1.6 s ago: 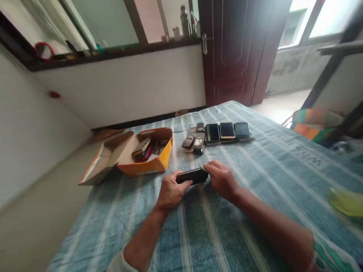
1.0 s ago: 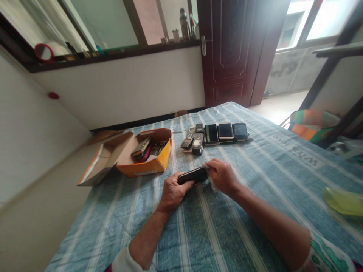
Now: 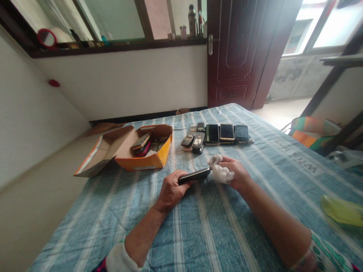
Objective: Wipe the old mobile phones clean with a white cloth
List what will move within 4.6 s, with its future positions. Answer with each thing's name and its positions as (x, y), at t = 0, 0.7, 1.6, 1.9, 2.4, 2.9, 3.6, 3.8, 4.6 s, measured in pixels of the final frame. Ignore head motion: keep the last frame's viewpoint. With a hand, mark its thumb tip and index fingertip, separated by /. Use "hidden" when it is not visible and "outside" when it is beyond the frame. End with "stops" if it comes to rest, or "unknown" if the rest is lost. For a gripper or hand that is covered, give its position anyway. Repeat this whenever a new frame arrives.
black smartphone: (195, 176) (201, 178) (202, 177) (199, 179) (198, 178) (203, 173) (199, 175) (201, 174) (198, 178)
white cloth: (221, 171) (222, 171) (219, 172) (207, 172) (203, 177) (190, 176) (196, 177) (192, 177) (208, 171)
left hand: (191, 180)/(191, 180) (199, 185)/(198, 174) (200, 189)/(197, 167) (196, 192)/(195, 166) (194, 193)/(192, 164) (192, 190)/(192, 164) (195, 193)/(193, 165) stops
right hand: (215, 165)/(214, 160) (214, 165)/(214, 161) (219, 163)/(214, 160) (212, 174)/(205, 174) (205, 181)/(201, 187) (188, 187)/(189, 188) (197, 187)/(198, 188) (191, 187)/(192, 188) (209, 176)/(208, 181)

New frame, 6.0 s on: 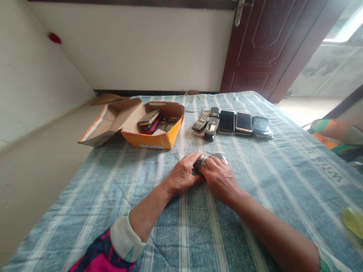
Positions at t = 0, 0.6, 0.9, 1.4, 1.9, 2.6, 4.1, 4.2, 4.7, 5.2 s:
black smartphone: (210, 161) (213, 159) (206, 164) (206, 163) (210, 162) (206, 160) (205, 160) (206, 160) (209, 155) (203, 160)
white cloth: (204, 162) (201, 159) (206, 158) (214, 158) (223, 153) (216, 155) (218, 160) (219, 160) (202, 162) (212, 163)
left hand: (203, 177)/(205, 155) (202, 175)/(203, 152) (202, 176)/(202, 151) (202, 176)/(202, 151) (201, 175)/(202, 152) (203, 169)/(202, 155) (201, 165)/(203, 160) (201, 166)/(203, 161) (201, 165)/(202, 164) (200, 165)/(202, 161)
right hand: (203, 171)/(203, 174) (198, 170)/(199, 172) (210, 159)/(209, 164) (214, 165)/(210, 168) (227, 159)/(218, 158) (222, 160)/(211, 162) (219, 156)/(210, 153) (219, 156)/(211, 153) (208, 167)/(195, 164) (216, 158)/(205, 153)

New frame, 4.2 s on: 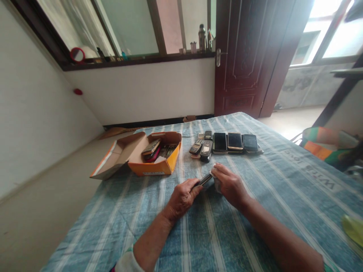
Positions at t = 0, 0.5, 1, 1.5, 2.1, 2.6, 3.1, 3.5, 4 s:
black smartphone: (205, 181) (205, 175) (200, 177) (199, 172) (194, 176) (197, 178) (210, 163) stops
white cloth: (216, 180) (201, 184) (210, 183) (212, 181) (218, 186) (214, 186) (206, 190) stops
left hand: (201, 187)/(202, 182) (200, 186)/(202, 186) (199, 187)/(201, 182) (199, 186)/(202, 181) (201, 189)/(204, 185) (204, 196)/(201, 179) (204, 189)/(198, 177) (199, 183)/(194, 174) (194, 179)/(193, 176)
right hand: (216, 176)/(209, 174) (205, 188)/(194, 186) (213, 178)/(202, 174) (214, 175)/(211, 165) (218, 180)/(210, 167) (214, 180)/(210, 168) (207, 185)/(204, 175) (210, 182)/(206, 174) (211, 181)/(209, 174)

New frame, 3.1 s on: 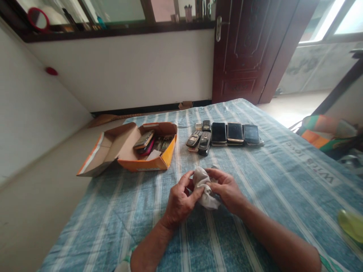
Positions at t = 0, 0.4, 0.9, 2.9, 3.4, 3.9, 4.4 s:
white cloth: (205, 189) (203, 187) (205, 187) (193, 189) (195, 190) (192, 199) (195, 203)
left hand: (202, 187)/(195, 173) (197, 182)/(192, 171) (192, 178)/(190, 173) (176, 170)/(177, 171) (169, 170)/(173, 171) (168, 170)/(173, 172) unknown
right hand: (206, 185)/(203, 173) (209, 182)/(205, 172) (210, 180)/(207, 171) (212, 177)/(213, 183) (216, 175)/(218, 175) (218, 173)/(215, 170) (209, 199)/(207, 197)

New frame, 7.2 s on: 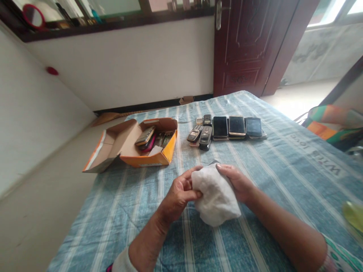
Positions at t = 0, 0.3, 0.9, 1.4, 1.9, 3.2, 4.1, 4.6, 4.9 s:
white cloth: (216, 195) (217, 199) (214, 201) (197, 183) (199, 186) (198, 184) (206, 188) (203, 192) (209, 191)
left hand: (204, 195)/(203, 169) (208, 196)/(206, 182) (206, 189)/(205, 184) (193, 176)/(188, 175) (194, 173)/(196, 176) (197, 174)/(195, 174) (201, 178)/(201, 175) (201, 179)/(199, 181) (203, 182)/(200, 180)
right hand: (216, 167)/(210, 175) (212, 169)/(211, 184) (203, 181)/(205, 185) (209, 178)/(207, 176) (215, 191)/(211, 188) (206, 188)/(202, 177) (210, 187)/(210, 186) (207, 191)/(209, 187) (212, 187)/(212, 184)

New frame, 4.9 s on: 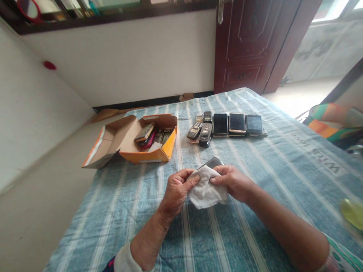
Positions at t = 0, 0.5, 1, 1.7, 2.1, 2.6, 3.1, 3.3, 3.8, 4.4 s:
black smartphone: (212, 164) (212, 164) (204, 167) (210, 166) (202, 176) (203, 175) (204, 174) (204, 173) (203, 173) (207, 168)
white cloth: (208, 187) (210, 183) (214, 179) (200, 175) (210, 166) (210, 164) (212, 162) (202, 171) (208, 162) (215, 153)
left hand: (201, 178)/(199, 177) (204, 183)/(199, 174) (202, 180)/(197, 168) (201, 184)/(198, 169) (202, 185)/(200, 172) (202, 184)/(200, 170) (201, 184)/(198, 167) (201, 184)/(198, 167) (199, 183)/(198, 168) (201, 180)/(199, 173)
right hand: (210, 183)/(210, 180) (213, 181)/(212, 178) (215, 175)/(211, 172) (207, 183)/(199, 180) (213, 174)/(207, 170) (214, 173)/(208, 169) (218, 168)/(211, 165) (210, 178)/(202, 172) (215, 168)/(207, 164) (220, 158)/(213, 153)

